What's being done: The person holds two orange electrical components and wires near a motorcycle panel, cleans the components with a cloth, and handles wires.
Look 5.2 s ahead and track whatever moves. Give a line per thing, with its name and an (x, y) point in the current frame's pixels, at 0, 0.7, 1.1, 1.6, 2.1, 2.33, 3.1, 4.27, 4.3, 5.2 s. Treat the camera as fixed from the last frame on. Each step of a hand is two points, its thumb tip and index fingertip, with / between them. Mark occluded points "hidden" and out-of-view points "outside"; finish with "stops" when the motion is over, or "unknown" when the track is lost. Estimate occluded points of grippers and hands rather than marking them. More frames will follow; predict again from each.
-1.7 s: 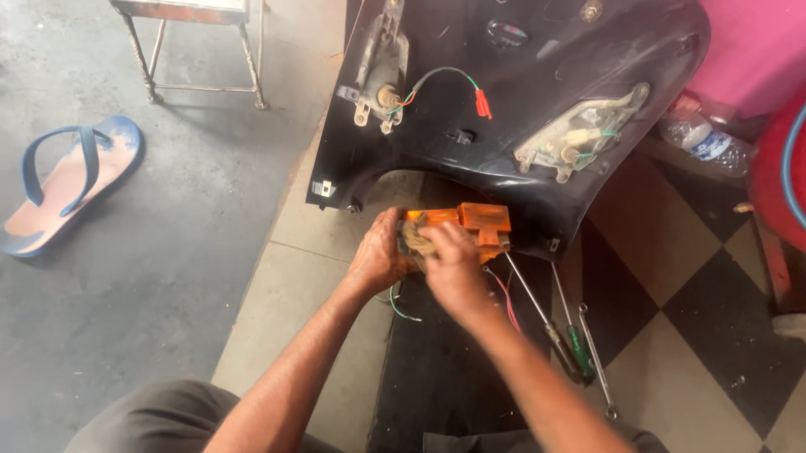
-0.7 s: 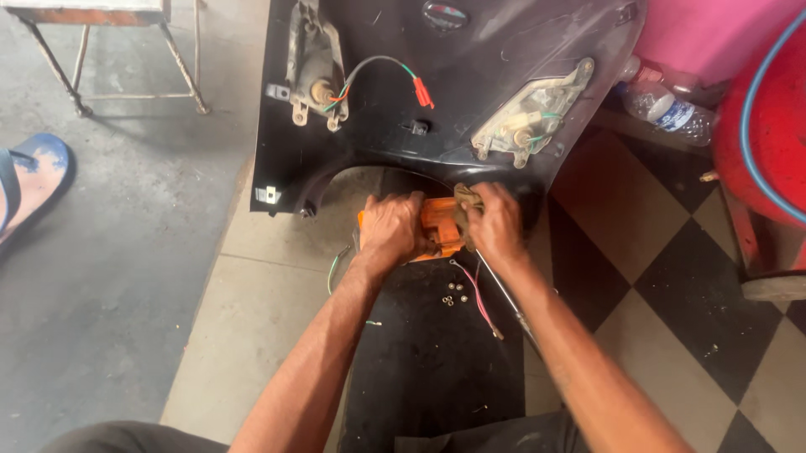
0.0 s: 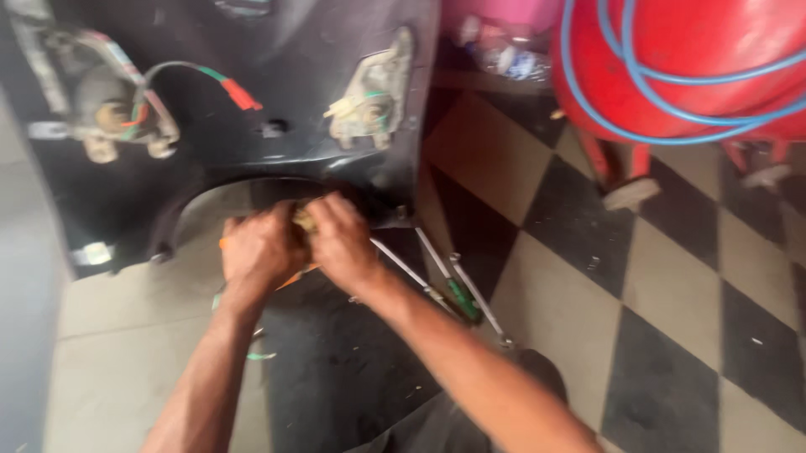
brown cleaning cloth: (306, 221) (349, 204) (338, 213) (337, 229) (320, 219) (362, 239) (416, 246) (327, 209) (328, 203) (325, 214)
orange battery: (256, 253) (274, 252) (269, 249) stops
left hand: (306, 233)/(300, 198) (332, 253)/(299, 215) (332, 254)/(299, 215) (327, 257)/(295, 207) (322, 251)/(293, 214) (324, 255)/(297, 210) (322, 258)/(295, 209) (325, 256)/(296, 211) (325, 256)/(297, 211) (321, 247)/(296, 208)
right hand: (320, 229)/(312, 212) (351, 200)/(350, 192) (352, 218)/(343, 197) (348, 232)/(342, 210) (336, 221)/(320, 211) (374, 227)/(369, 208) (422, 221)/(401, 210) (335, 220)/(326, 209) (334, 217)/(326, 204) (337, 211)/(323, 199)

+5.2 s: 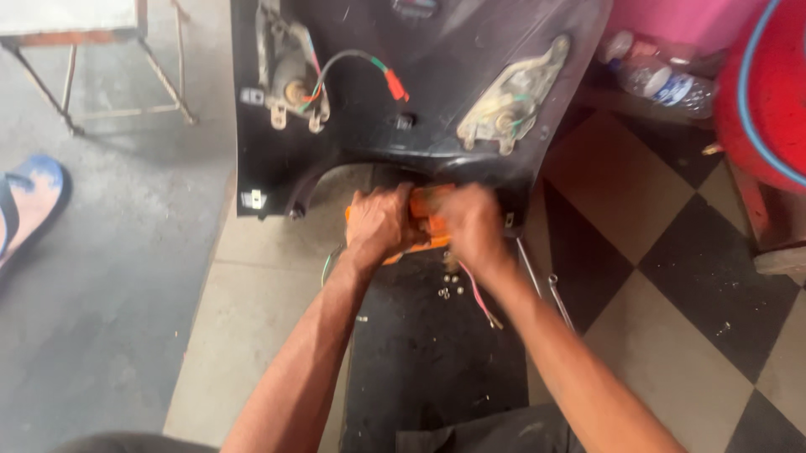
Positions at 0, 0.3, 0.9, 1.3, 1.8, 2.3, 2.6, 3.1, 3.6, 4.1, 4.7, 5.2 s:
brown cleaning cloth: (438, 204) (439, 185) (444, 191) (439, 212) (436, 218) (502, 239) (445, 189) (444, 190) (439, 208) (430, 218) (424, 248) (471, 240)
right hand: (450, 204)/(441, 190) (442, 199)/(432, 190) (443, 206)/(444, 194) (455, 227)/(449, 214) (447, 219)/(445, 207) (492, 233)/(493, 219) (447, 190)/(445, 180) (440, 207)/(441, 201) (443, 219)/(443, 207) (433, 235)/(431, 217) (423, 252)/(429, 228) (472, 236)/(475, 213)

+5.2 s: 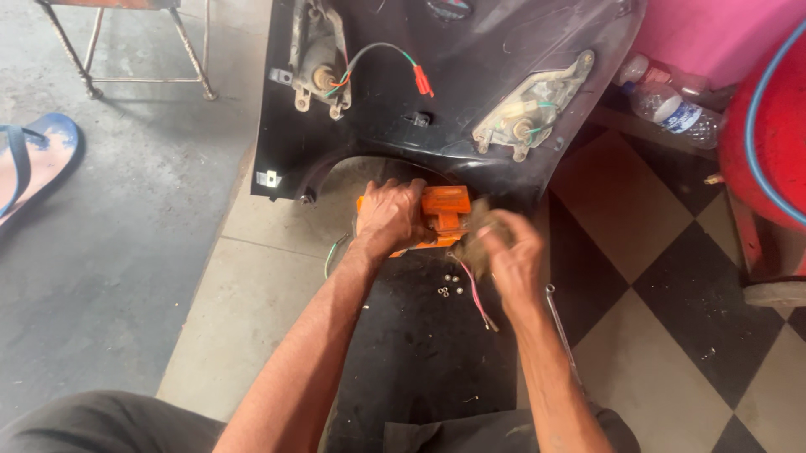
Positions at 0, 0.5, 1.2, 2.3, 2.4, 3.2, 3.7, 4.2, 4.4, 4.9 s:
brown cleaning cloth: (480, 239) (468, 226) (464, 242) (484, 190) (452, 179) (436, 182) (454, 182) (506, 263) (490, 259) (463, 202)
right hand: (481, 235)/(486, 213) (468, 231)/(469, 214) (464, 275)/(458, 262) (485, 194)/(489, 185) (452, 196)/(457, 183) (450, 216)/(443, 210) (470, 205)/(460, 196) (519, 239)/(516, 239) (498, 242)/(496, 235) (466, 223)/(452, 196)

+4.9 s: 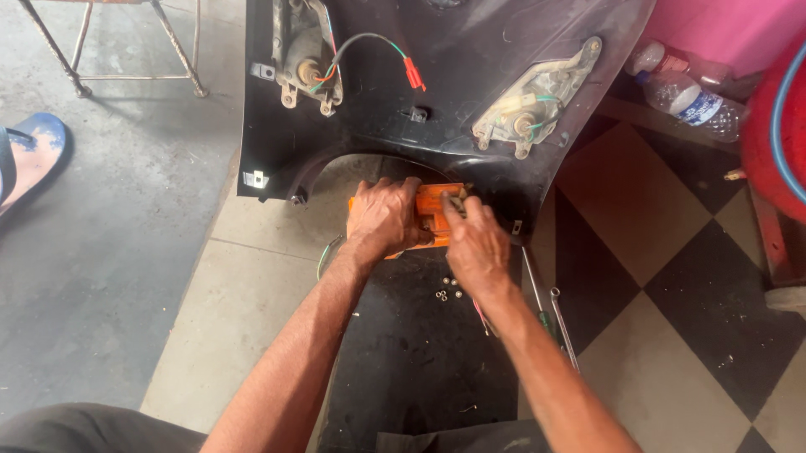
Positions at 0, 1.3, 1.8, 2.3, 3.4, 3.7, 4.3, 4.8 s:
brown cleaning cloth: (461, 203) (480, 259) (436, 227) (496, 297) (397, 217) (375, 226) (366, 274) (381, 248)
left hand: (428, 240)/(415, 194) (423, 248)/(417, 195) (427, 239)/(417, 192) (400, 166)/(370, 134) (380, 252)/(356, 197) (375, 245)/(353, 194) (368, 244)/(350, 194) (382, 233)/(355, 193)
right hand: (464, 225)/(449, 197) (485, 240)/(484, 229) (436, 227)/(434, 222) (537, 272)/(523, 263) (407, 218)/(399, 197) (376, 243)/(368, 219) (371, 248)/(374, 225) (381, 223)/(394, 215)

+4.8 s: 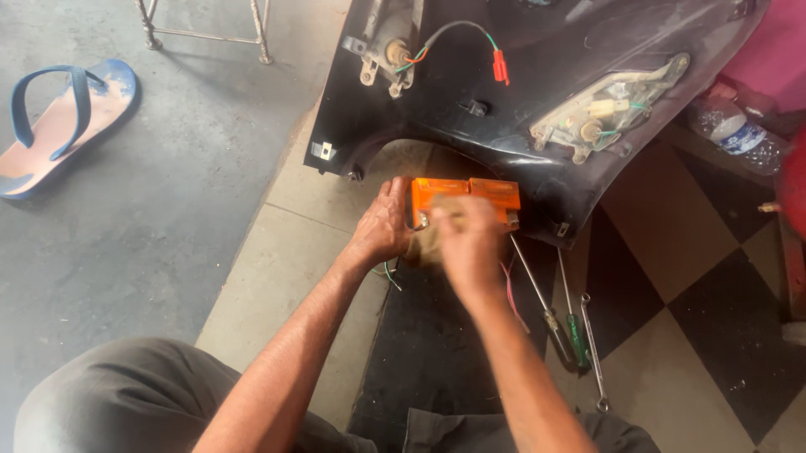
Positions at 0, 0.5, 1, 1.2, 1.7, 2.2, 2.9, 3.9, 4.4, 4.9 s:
brown cleaning cloth: (436, 233) (433, 327) (455, 243) (461, 242) (444, 218) (438, 234) (457, 225) (487, 179) (439, 179) (460, 174)
left hand: (432, 220)/(409, 179) (432, 236)/(408, 180) (433, 236)/(407, 186) (432, 238)/(409, 181) (424, 232)/(411, 181) (422, 226)/(409, 180) (424, 224)/(411, 179) (429, 243)/(411, 188) stops
right hand: (439, 209)/(451, 202) (442, 289)/(442, 275) (462, 242)/(459, 218) (469, 250)/(458, 234) (435, 234)/(430, 218) (430, 245)/(435, 213) (422, 227)/(432, 197) (496, 188)/(491, 169) (450, 189)/(447, 178) (471, 185)/(472, 166)

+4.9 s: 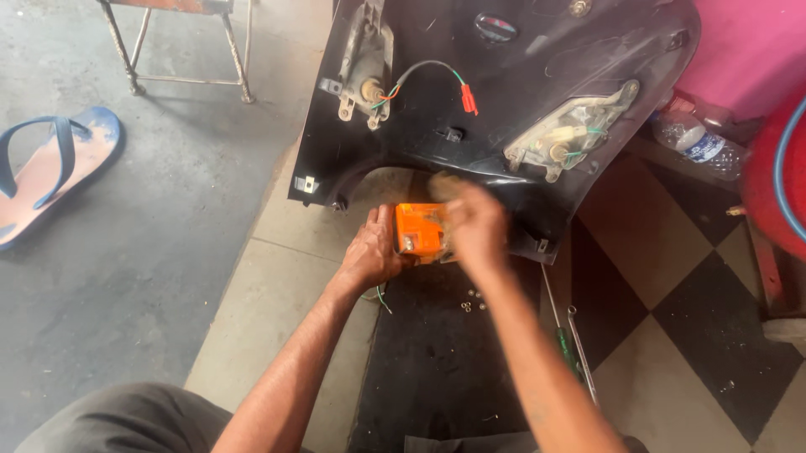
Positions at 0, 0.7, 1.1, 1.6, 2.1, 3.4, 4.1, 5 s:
brown cleaning cloth: (445, 195) (430, 211) (509, 224) (483, 207) (491, 295) (442, 330) (430, 331) (431, 327)
left hand: (413, 260)/(393, 213) (413, 254)/(395, 212) (415, 261)/(395, 211) (415, 262)/(396, 213) (416, 261)/(394, 214) (408, 242)/(401, 240) (401, 247)/(394, 245) (420, 254)/(415, 187)
right hand: (455, 206)/(456, 186) (421, 243)/(425, 213) (510, 225)/(517, 201) (491, 227)/(485, 203) (513, 288)/(503, 279) (452, 312)/(441, 305) (442, 319)/(439, 305) (445, 314)/(443, 301)

